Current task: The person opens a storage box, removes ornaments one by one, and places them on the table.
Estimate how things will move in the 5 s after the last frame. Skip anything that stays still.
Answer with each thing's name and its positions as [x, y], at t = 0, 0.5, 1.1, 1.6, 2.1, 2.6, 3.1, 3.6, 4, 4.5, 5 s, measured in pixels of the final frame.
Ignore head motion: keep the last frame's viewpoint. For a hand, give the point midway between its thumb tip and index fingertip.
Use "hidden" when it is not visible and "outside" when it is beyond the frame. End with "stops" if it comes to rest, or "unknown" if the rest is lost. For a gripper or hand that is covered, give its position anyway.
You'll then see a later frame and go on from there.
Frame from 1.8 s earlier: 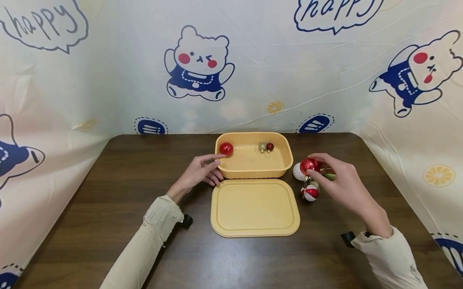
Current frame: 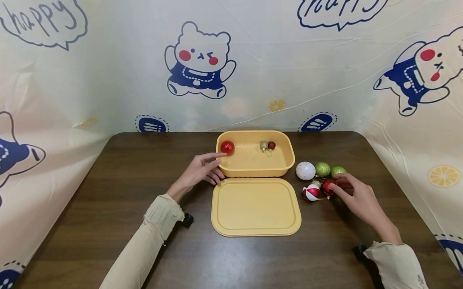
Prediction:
right hand: [326, 182] [327, 178] [310, 162] [280, 145] [259, 139] [258, 146] [255, 148] [255, 146] [253, 142] [253, 139] [258, 142]

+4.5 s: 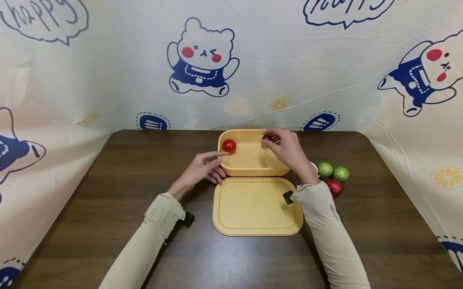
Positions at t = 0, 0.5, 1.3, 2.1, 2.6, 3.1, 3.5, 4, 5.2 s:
small dark red ball ornament: [268, 139] [270, 142] [277, 147] [296, 156] [315, 163] [326, 170] [325, 171] [322, 176] hidden
right hand: [256, 138] [260, 141] [267, 148] [287, 156] [306, 163] [317, 170] [318, 172] [317, 174] [306, 163]

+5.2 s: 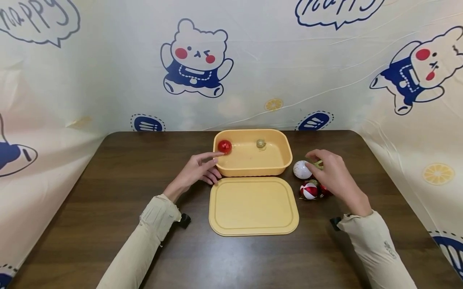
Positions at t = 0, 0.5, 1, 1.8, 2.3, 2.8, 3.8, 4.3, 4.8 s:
right hand: [300, 162] [276, 151] [258, 144] [254, 146] [250, 152] [250, 151] [248, 143] [247, 143] [252, 148]

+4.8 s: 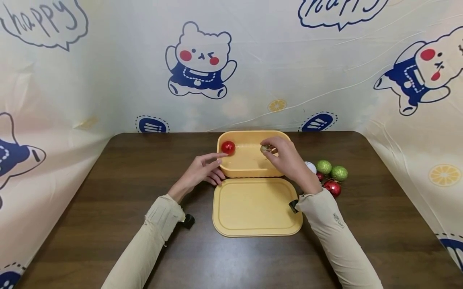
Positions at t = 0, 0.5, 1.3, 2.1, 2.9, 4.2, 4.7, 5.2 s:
small gold ball ornament: [265, 149] [278, 154] [313, 164] [334, 173] [333, 179] [334, 184] stops
right hand: [255, 148] [268, 153] [306, 163] [326, 172] [326, 174] [318, 167] [287, 155] [254, 146]

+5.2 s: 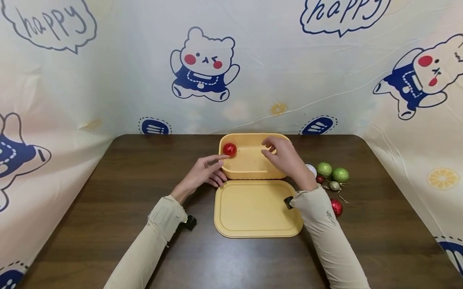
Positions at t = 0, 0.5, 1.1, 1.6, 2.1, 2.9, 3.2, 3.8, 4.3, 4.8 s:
large shiny red ball ornament: [229, 149] [229, 149] [229, 150] [231, 155] [233, 153] [244, 142] [248, 137] [249, 132] [257, 132] [285, 139]
right hand: [256, 148] [237, 144] [223, 148] [221, 156] [223, 155] [235, 139] [238, 133] [239, 131] [247, 131] [273, 139]

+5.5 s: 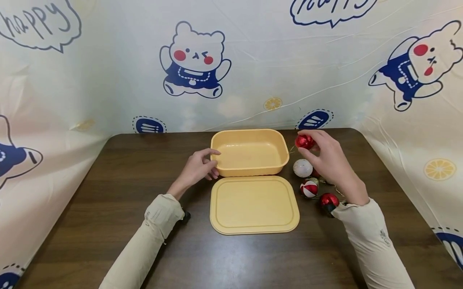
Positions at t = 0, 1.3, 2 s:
large shiny red ball ornament: [304, 142] [339, 161] [335, 180]
right hand: [293, 142] [332, 160] [332, 178]

